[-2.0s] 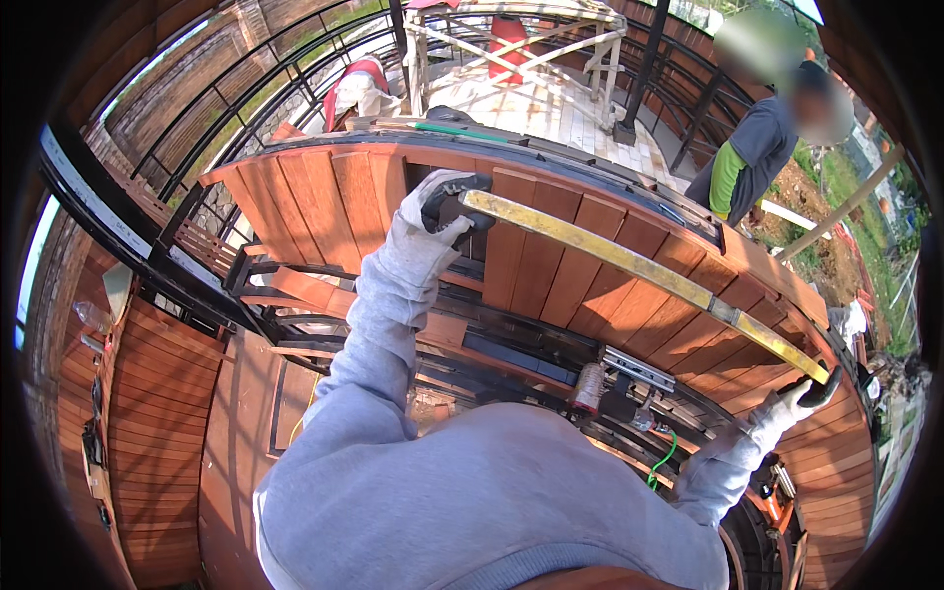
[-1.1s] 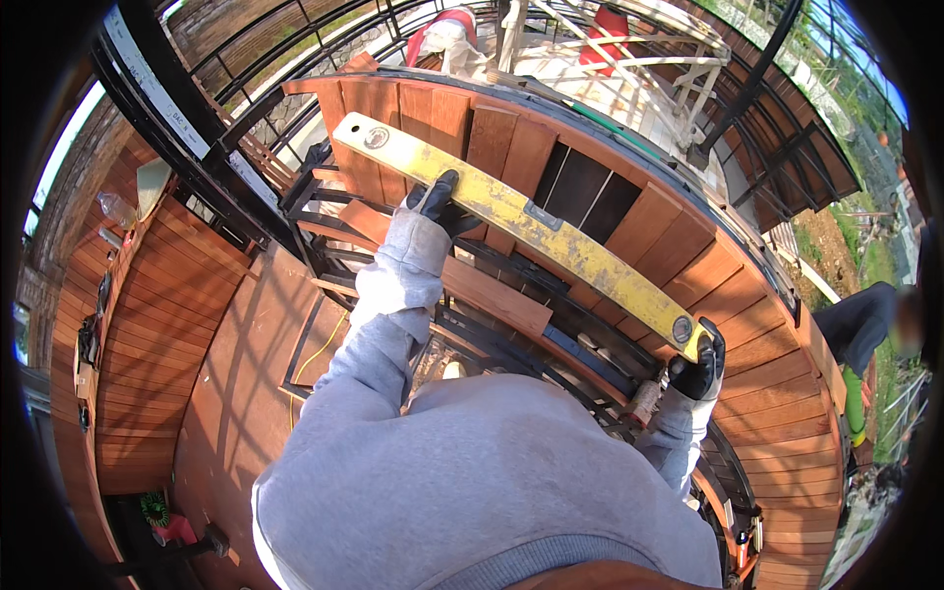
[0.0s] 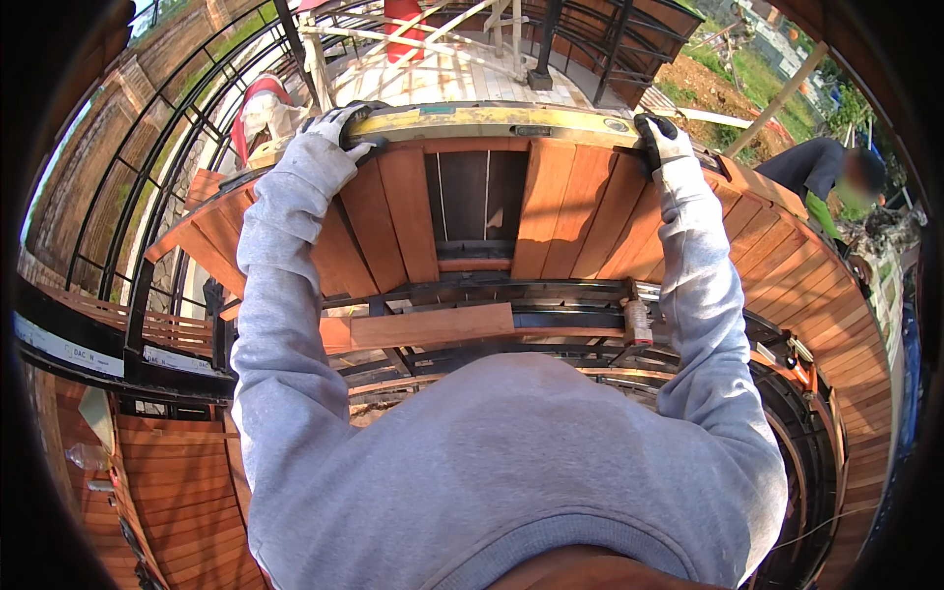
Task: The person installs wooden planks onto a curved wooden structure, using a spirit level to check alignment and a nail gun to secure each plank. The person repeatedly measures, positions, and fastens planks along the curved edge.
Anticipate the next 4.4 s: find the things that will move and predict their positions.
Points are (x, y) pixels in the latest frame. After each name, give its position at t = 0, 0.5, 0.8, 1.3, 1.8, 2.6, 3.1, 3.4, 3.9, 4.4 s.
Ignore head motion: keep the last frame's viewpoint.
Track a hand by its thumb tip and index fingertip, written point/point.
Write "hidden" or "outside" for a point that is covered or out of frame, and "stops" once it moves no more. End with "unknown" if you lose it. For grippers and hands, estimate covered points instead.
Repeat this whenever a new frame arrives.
yellow spirit level: (501, 122) (444, 132) (346, 270) (267, 252) (231, 168) (227, 176) (276, 153) stops
left hand: (366, 144)/(356, 105) (349, 172)/(339, 113) (295, 287)/(276, 236) (250, 265)/(233, 225) (203, 183)/(192, 175) (204, 197)/(198, 175) (289, 200)/(280, 175) (467, 241)/(462, 213) (520, 217)/(514, 198) (520, 221)/(507, 209)
right hand: (638, 116)/(633, 115) (699, 141)/(688, 121) (617, 219)/(593, 192) (545, 180)/(536, 139) (599, 265)/(602, 239) (585, 329)/(587, 307) (571, 349)/(574, 328) (580, 356)/(583, 336) (600, 357)/(603, 337) (590, 353)/(589, 333)

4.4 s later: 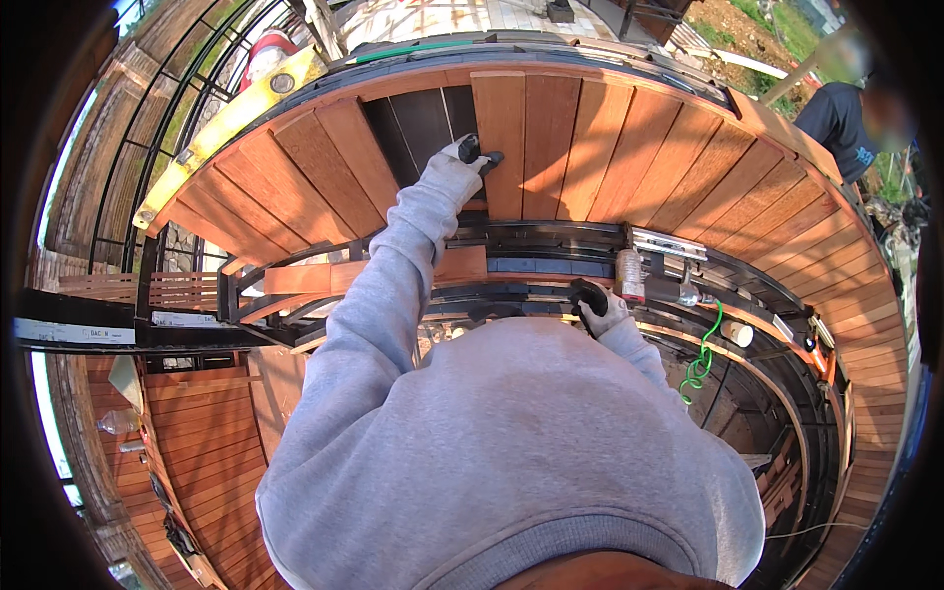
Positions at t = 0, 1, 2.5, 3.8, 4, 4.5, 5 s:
yellow spirit level: (204, 146) (196, 150) (414, 86) (466, 104) (471, 103) (471, 100) (459, 94)
left hand: (497, 159)/(486, 146) (191, 160)/(190, 139) (460, 128)/(437, 101) (498, 177)/(486, 169) (499, 184)/(485, 177) (499, 180)/(489, 163) (497, 145)/(486, 128)
right hand: (580, 305)/(583, 282) (528, 267)/(528, 245) (527, 110)/(512, 70) (535, 113)/(527, 71) (532, 116)/(524, 74) (542, 112)/(530, 61) (540, 109)/(527, 72)

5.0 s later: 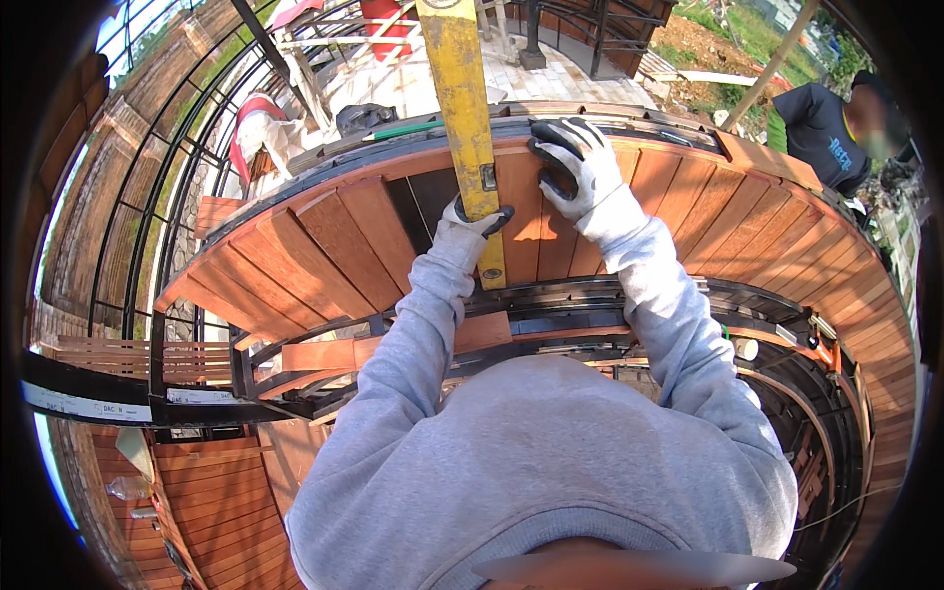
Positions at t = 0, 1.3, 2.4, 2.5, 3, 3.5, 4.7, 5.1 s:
yellow spirit level: (475, 171) (477, 170) (478, 173) (479, 172) (478, 172) (478, 173) (460, 174) (436, 200)
left hand: (509, 213)/(494, 197) (510, 210)/(496, 198) (512, 211)/(498, 198) (513, 210)/(499, 198) (512, 211)/(498, 199) (509, 213)/(498, 198) (503, 214)/(465, 178) (469, 232)/(428, 194)
right hand: (549, 178)/(536, 143) (549, 178)/(533, 143) (550, 176)/(534, 143) (550, 175)/(533, 143) (547, 176)/(536, 134) (535, 184)/(537, 127) stops

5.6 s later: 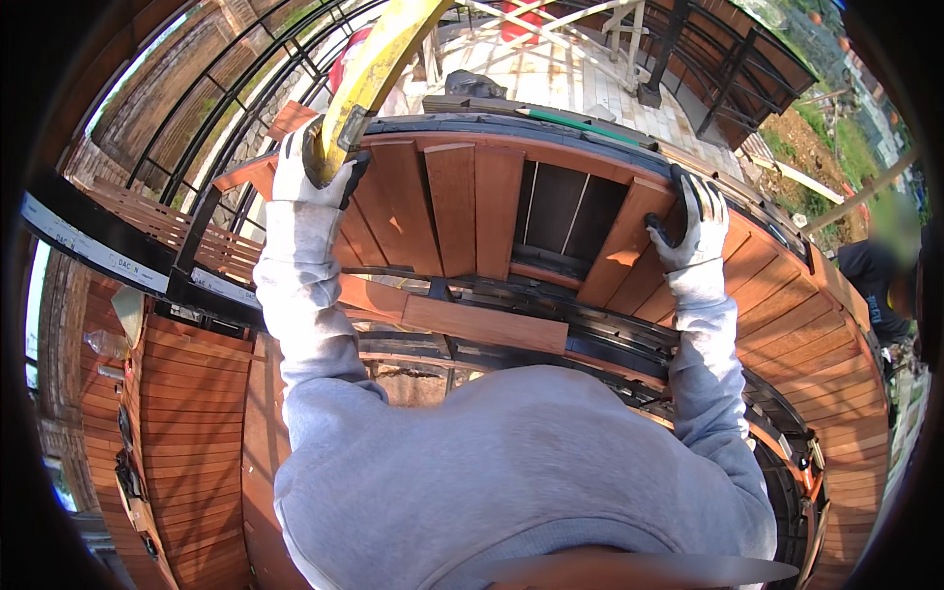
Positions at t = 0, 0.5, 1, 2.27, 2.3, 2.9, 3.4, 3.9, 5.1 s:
pneumatic nail gun: hidden hidden hidden hidden hidden (683, 379) (679, 378) (684, 378) (591, 342)
left hand: (358, 163)/(323, 127) (329, 141)/(330, 112) (331, 145)/(332, 114) (613, 209)/(630, 141) (613, 210)/(630, 141) (589, 210)/(613, 129) (582, 207)/(610, 127) (586, 206)/(613, 128) (628, 203)/(642, 130)
right hand: (653, 218)/(677, 168) (653, 219)/(677, 171) (653, 219)/(679, 173) (673, 233)/(721, 184) (689, 243)/(739, 199) (676, 415)/(700, 380) (667, 408)/(685, 365) (676, 402)/(684, 366) (595, 372)/(601, 332)

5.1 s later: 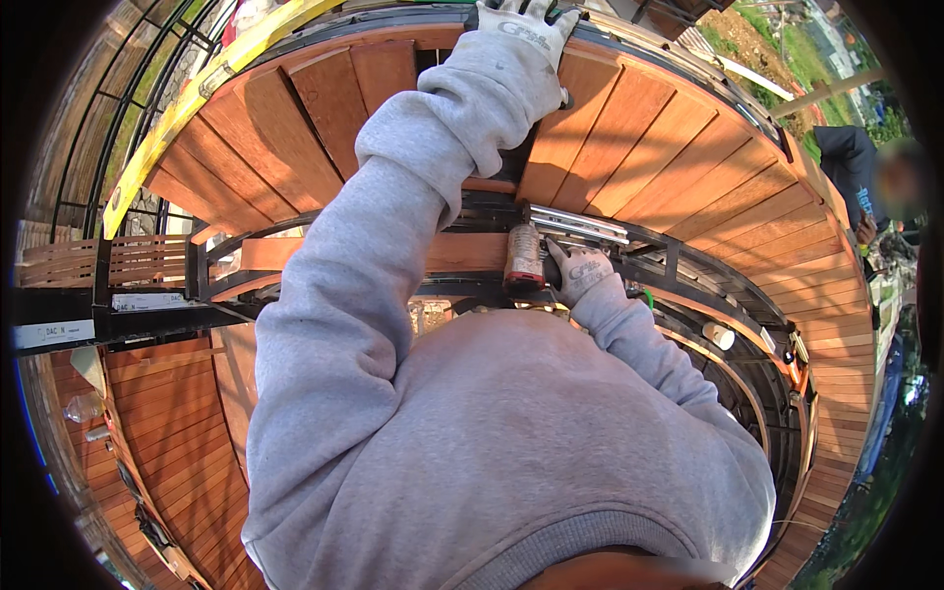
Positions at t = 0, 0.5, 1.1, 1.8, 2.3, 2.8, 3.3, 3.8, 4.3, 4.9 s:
pneumatic nail gun: (543, 251) (546, 255) (565, 256) (634, 176) (621, 167) (638, 226) (666, 292) (648, 276) (649, 270) (655, 276)
left hand: (561, 84)/outside (558, 84)/(567, 2) (557, 83)/(573, 5) (556, 87)/(567, 6) (545, 85)/(568, 7) (547, 72)/(553, 2) (537, 52)/(548, 8) (532, 40)/(543, 14) (536, 36)/(542, 12) (536, 31)/(540, 12)
right hand: (554, 283)/(552, 237) (551, 289)/(561, 246) (565, 291)/(577, 250) (618, 208)/(635, 161) (606, 201)/(621, 146) (609, 247)/(630, 194) (646, 315)/(642, 270) (626, 300)/(620, 259) stops

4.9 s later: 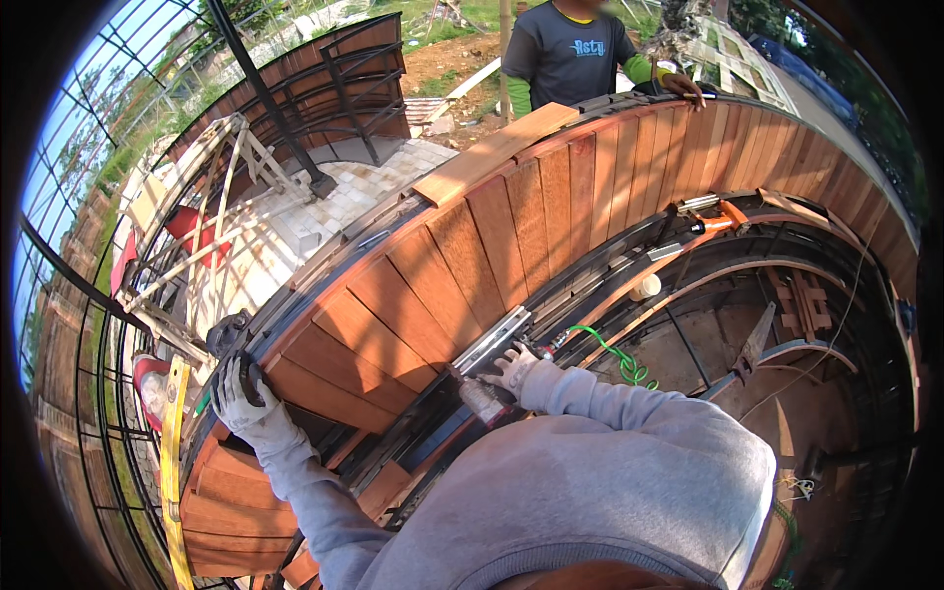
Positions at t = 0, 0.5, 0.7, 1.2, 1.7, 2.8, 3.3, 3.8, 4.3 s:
pneumatic nail gun: (493, 381) (485, 384) (469, 398) stops
reddish wooden plank: (382, 490) (382, 490) (382, 490) (382, 490) (365, 512) (344, 439) (306, 419) (313, 409) (318, 401)
left hand: (248, 371)/(239, 356) (242, 387)/(236, 364) (247, 473)/(237, 461) (336, 574)/(330, 567) (364, 564)/(363, 556) (345, 464)/(336, 441) (312, 431)/(303, 414) (317, 420)/(306, 407) (354, 437)/(342, 424)
right hand: (516, 398)/(481, 377) (530, 398)/(493, 367) (538, 391)/(504, 355) (449, 438)/(405, 422) (422, 486)/(379, 468) (442, 466)/(430, 454) (453, 457)/(435, 434) stops

